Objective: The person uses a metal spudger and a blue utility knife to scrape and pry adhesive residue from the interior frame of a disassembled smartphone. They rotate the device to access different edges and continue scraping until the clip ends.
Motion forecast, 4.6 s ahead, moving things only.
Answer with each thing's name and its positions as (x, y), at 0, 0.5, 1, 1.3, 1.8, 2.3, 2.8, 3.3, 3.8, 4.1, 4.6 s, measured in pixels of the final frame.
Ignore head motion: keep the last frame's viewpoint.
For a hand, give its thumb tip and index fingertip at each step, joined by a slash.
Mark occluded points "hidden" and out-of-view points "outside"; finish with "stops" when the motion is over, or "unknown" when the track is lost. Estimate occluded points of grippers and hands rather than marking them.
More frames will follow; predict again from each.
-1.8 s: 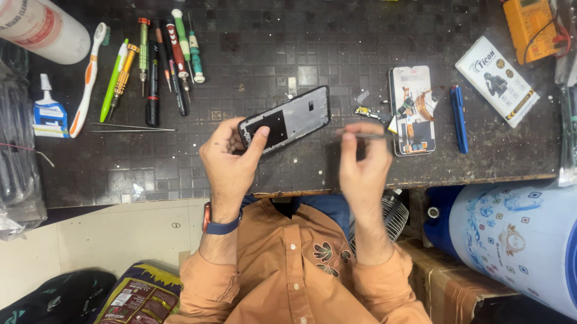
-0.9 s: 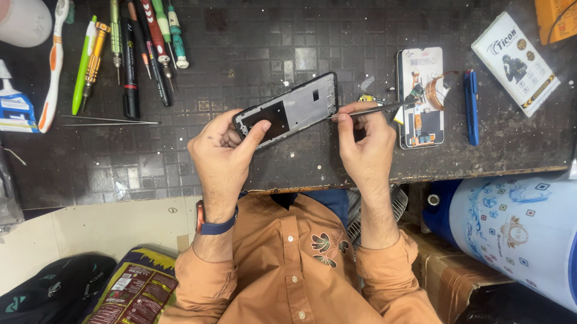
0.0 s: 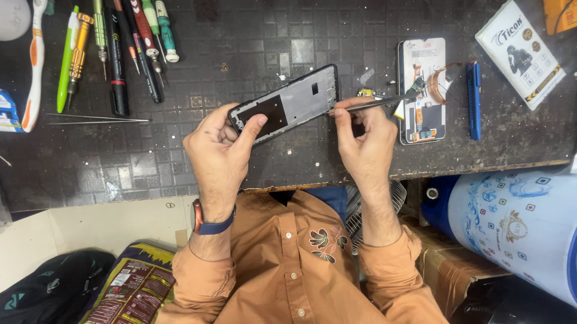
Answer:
grey phone frame with black patch: (284, 105) (283, 105) (286, 105) (284, 106) (283, 104) (283, 100) (280, 94) stops
flat metal tweezers (spudger): (371, 104) (380, 104) (371, 108) (369, 108) (374, 107) (385, 109) (356, 117) (348, 129) (348, 129) (349, 126) (355, 118)
left hand: (261, 115)/(248, 107) (260, 115)/(247, 108) (262, 115)/(250, 108) (260, 116)/(249, 109) (260, 114)/(247, 103) (260, 113)/(225, 85) (280, 126)/(265, 104) (297, 141)/(293, 130) (294, 141)/(290, 135) (292, 141)/(288, 134) (291, 141)/(283, 134)
right hand: (338, 100)/(339, 95) (345, 98)/(346, 95) (336, 104)/(338, 101) (332, 103)/(333, 101) (334, 104)/(336, 100) (336, 104)/(334, 101) (318, 125)/(315, 118) (308, 139)/(312, 130) (308, 139)/(312, 129) (310, 135)/(313, 125) (318, 123)/(321, 113)

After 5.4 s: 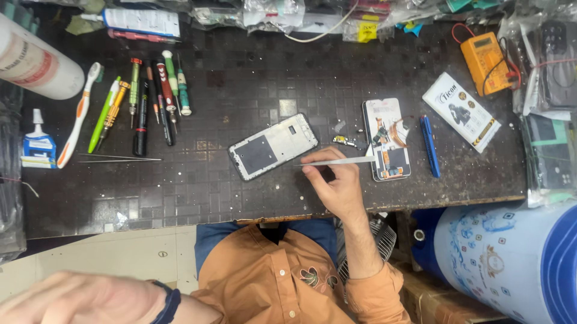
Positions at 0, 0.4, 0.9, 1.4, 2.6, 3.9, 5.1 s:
flat metal tweezers (spudger): (335, 162) (336, 162) (351, 163) (364, 174) (358, 148) (328, 136) (359, 144)
left hand: (32, 313)/outside (40, 316)/outside (234, 169)/(203, 151) (273, 178)/(231, 138) (272, 181)/(247, 140) stops
right hand: (305, 167)/(306, 159) (307, 168)/(308, 161) (320, 163)/(319, 157) (343, 157)/(346, 149) (342, 146)/(339, 144) (329, 151)/(336, 148) (338, 151)/(345, 146)

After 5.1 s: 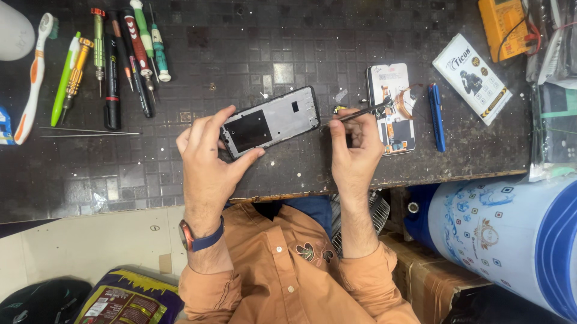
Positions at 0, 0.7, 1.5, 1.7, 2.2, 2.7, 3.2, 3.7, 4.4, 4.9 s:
flat metal tweezers (spudger): (359, 113) (352, 123) (353, 114) (352, 121) (349, 126) (350, 120) (347, 128) (347, 127) (364, 126) (348, 121)
right hand: (335, 121)/(343, 114) (333, 123)/(338, 119) (332, 120)/(333, 117) (333, 122)/(334, 118) (331, 121)/(330, 119) (327, 122)/(329, 120) (325, 121)/(326, 120) (324, 121)/(324, 120) (334, 124)/(334, 119) (326, 123)/(328, 120)

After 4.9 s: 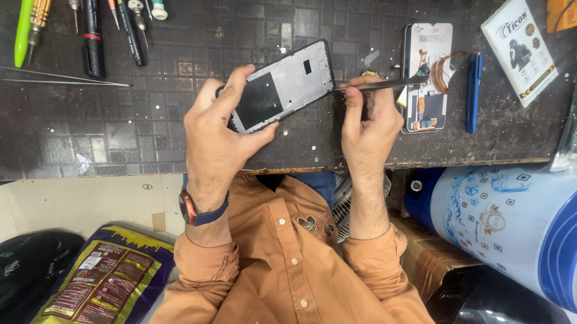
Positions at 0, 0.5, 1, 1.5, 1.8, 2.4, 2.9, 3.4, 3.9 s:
right hand: (354, 85)/(356, 81) (352, 84)/(352, 84) (349, 82)/(350, 81) (349, 84)/(347, 84) (344, 86)/(345, 84) (345, 86)/(345, 85) (336, 92)/(337, 87) (337, 91)/(337, 87) (334, 93)/(333, 89)

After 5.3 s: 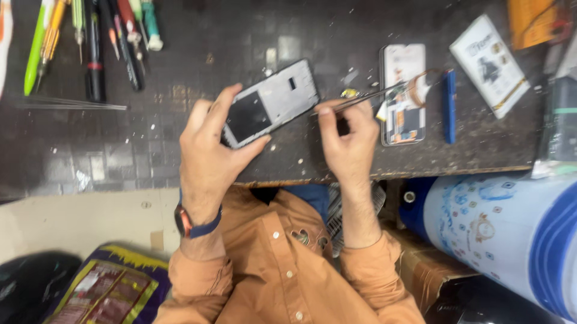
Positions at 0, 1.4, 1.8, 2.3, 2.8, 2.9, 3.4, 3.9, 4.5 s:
grey phone frame with black patch: (270, 103) (279, 93) stops
flat metal tweezers (spudger): (357, 100) (341, 108) (341, 108) (342, 109) (340, 108) (336, 108) (337, 108) stops
left hand: (264, 140)/(236, 85) (261, 110)/(244, 83) (262, 110)/(245, 82) (261, 110)/(246, 84) stops
right hand: (327, 108)/(323, 107) (317, 109)/(320, 105) (318, 107)/(321, 104) (320, 107)/(322, 103) (314, 108)/(315, 106) (311, 109)/(311, 107) (308, 111)/(308, 108) (307, 111)/(306, 109) (311, 112)/(312, 110)

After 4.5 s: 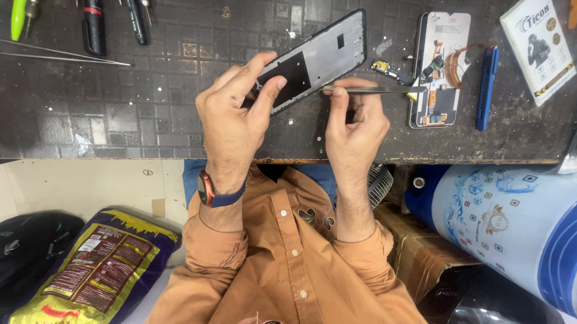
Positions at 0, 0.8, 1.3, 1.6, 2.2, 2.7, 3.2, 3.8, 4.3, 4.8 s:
flat metal tweezers (spudger): (371, 90) (365, 86) (362, 85) (368, 88) (364, 88) (361, 86) (359, 87) (351, 91) (343, 93) (329, 105)
right hand: (340, 88)/(340, 85) (332, 87)/(331, 83) (327, 90)/(327, 90) (334, 87)/(333, 87) (328, 88)/(326, 87) (324, 90)/(323, 88) (322, 91)/(321, 88) (315, 94)/(314, 91) (306, 97)/(307, 94) (292, 109)/(292, 103)

